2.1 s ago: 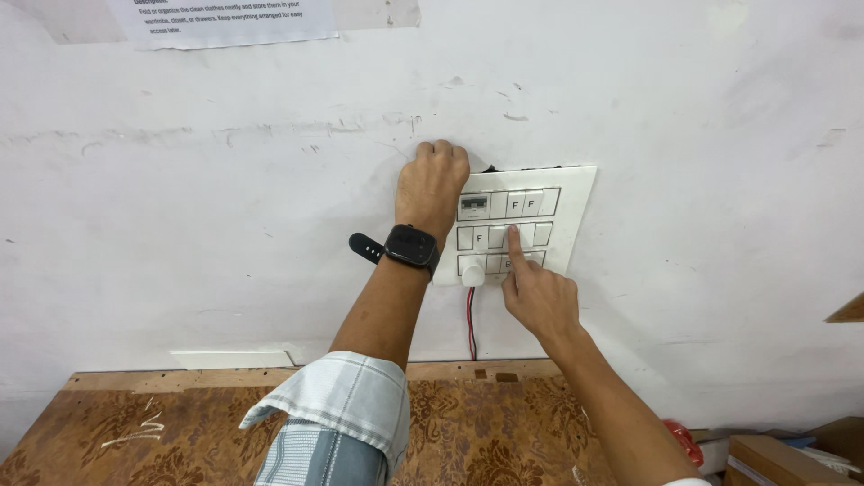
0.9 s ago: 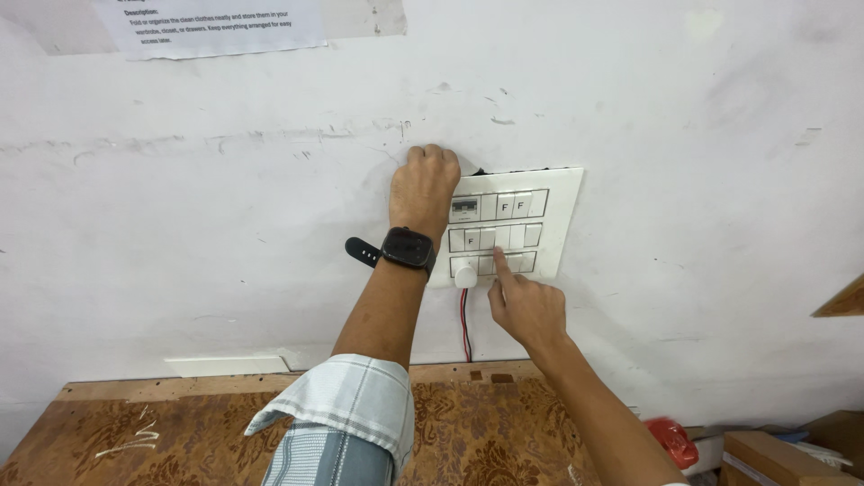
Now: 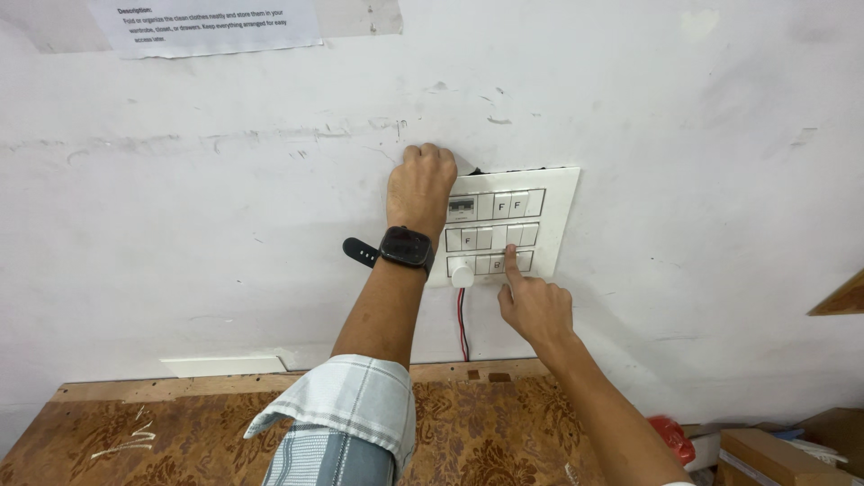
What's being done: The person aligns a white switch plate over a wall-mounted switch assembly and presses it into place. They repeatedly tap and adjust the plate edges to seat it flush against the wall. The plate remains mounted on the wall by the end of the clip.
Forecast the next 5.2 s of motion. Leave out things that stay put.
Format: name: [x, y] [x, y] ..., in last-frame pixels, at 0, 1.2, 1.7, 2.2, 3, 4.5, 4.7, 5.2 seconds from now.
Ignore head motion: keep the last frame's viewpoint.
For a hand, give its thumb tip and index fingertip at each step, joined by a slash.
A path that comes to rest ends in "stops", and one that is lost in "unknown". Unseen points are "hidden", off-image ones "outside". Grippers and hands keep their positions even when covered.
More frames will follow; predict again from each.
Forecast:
right hand: [510, 290]/[512, 251] [501, 275]/[492, 231] [492, 273]/[488, 235] [490, 255]/[488, 210] [501, 267]/[497, 220] [502, 266]/[505, 235] [487, 264]/[481, 233] [474, 293]/[473, 250]

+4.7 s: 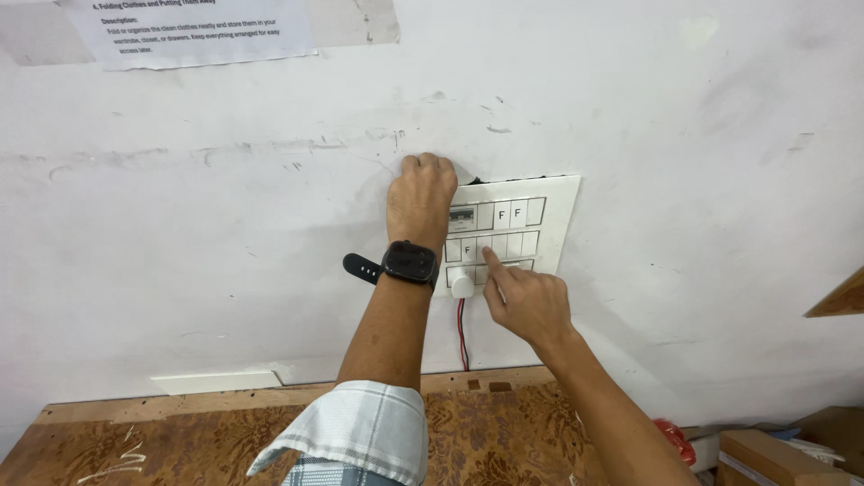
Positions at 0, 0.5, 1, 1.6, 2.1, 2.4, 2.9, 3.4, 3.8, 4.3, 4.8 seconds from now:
right hand: [489, 273]/[482, 242] [475, 302]/[473, 258] [481, 299]/[470, 245] [500, 292]/[500, 259] [494, 275]/[492, 247] [505, 277]/[507, 255] [522, 271]/[519, 254] [523, 281]/[530, 246] [499, 267]/[501, 252] [503, 293]/[514, 260] [500, 276]/[512, 246]

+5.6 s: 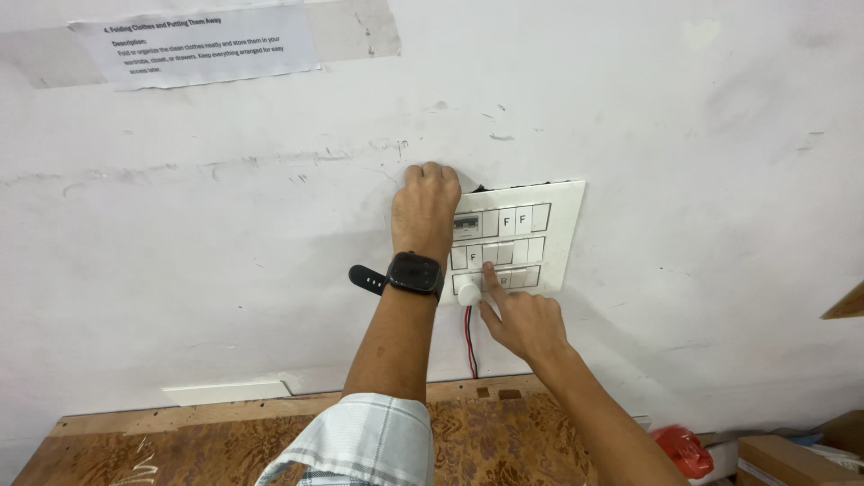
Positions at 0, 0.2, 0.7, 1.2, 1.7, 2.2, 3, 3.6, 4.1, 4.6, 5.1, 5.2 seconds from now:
right hand: [484, 305]/[488, 263] [485, 297]/[487, 267] [473, 308]/[480, 266] [469, 294]/[476, 250] [495, 276]/[502, 265] [505, 301]/[518, 270] [524, 295]/[533, 308] [527, 296]/[536, 319] [523, 303]/[537, 324] [519, 299]/[531, 319] [524, 291]/[530, 303] [516, 289]/[527, 304]

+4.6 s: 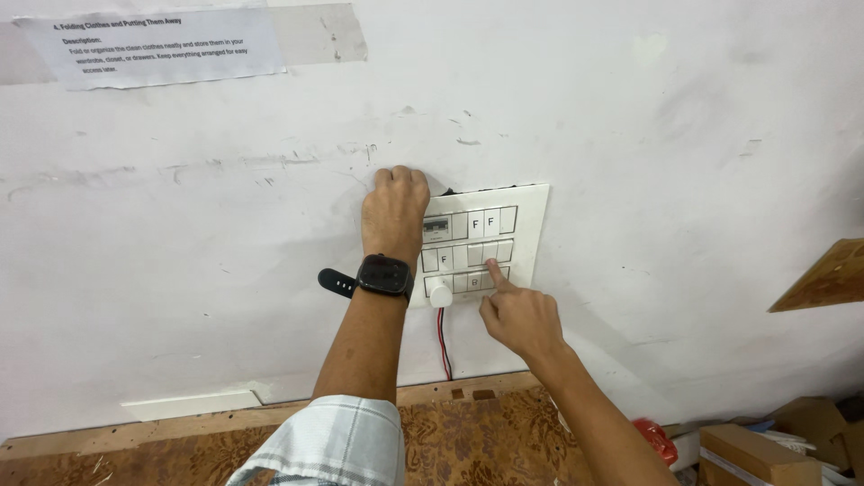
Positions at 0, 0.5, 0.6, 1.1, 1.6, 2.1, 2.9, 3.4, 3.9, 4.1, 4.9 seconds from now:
right hand: [491, 300]/[503, 319] [495, 292]/[502, 304] [487, 291]/[498, 305] [475, 313]/[483, 318] [458, 310]/[474, 313] [471, 305]/[477, 283] [458, 321]/[474, 332] [474, 307]/[486, 325] [500, 294]/[507, 311] [500, 308]/[511, 324] [475, 290]/[489, 303]

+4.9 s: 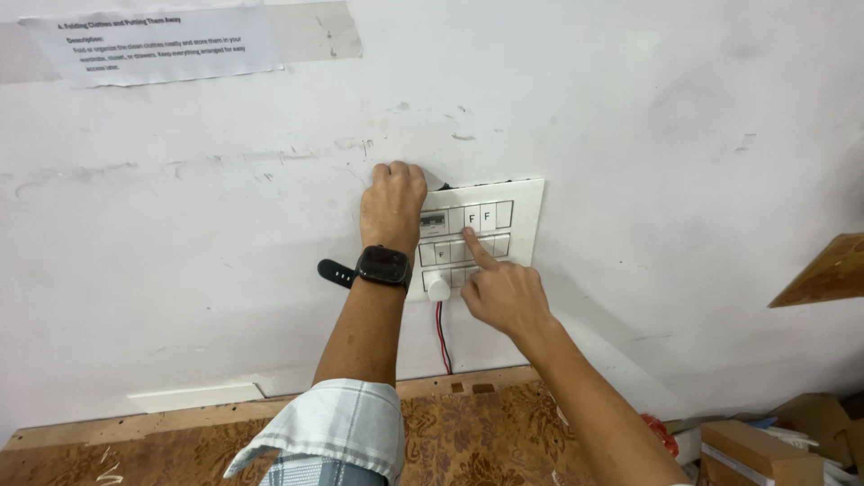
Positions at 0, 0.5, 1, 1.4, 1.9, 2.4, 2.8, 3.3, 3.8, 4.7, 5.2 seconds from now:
right hand: [473, 285]/[487, 298] [474, 267]/[482, 279] [481, 263]/[492, 278] [480, 270]/[489, 282] [473, 271]/[483, 283] [471, 277]/[482, 287] [476, 305]/[488, 315] [449, 309]/[461, 311] [458, 322]/[469, 332] [484, 260]/[494, 277] [474, 282]/[485, 297]

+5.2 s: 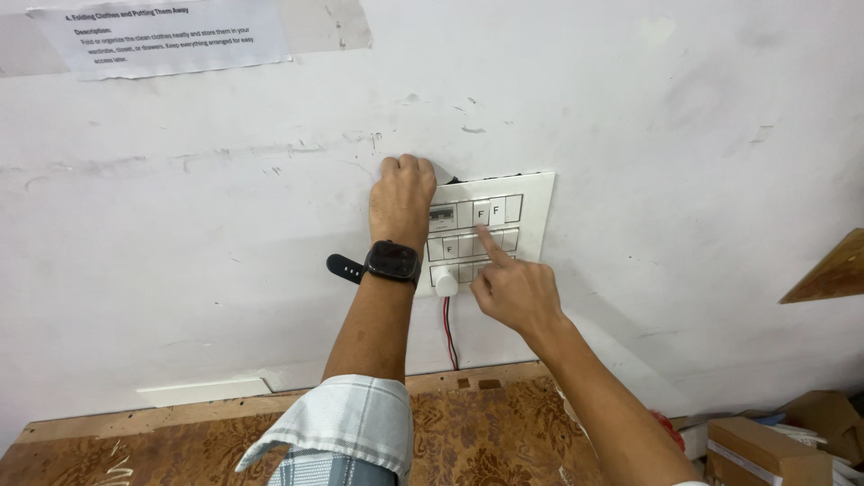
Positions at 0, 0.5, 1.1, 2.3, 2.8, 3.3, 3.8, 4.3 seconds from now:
right hand: [486, 276]/[496, 291] [484, 303]/[493, 301] [459, 307]/[471, 312] [479, 283]/[492, 299] [501, 275]/[512, 291] [497, 307]/[508, 314] [474, 310]/[491, 323] [465, 297]/[479, 306]

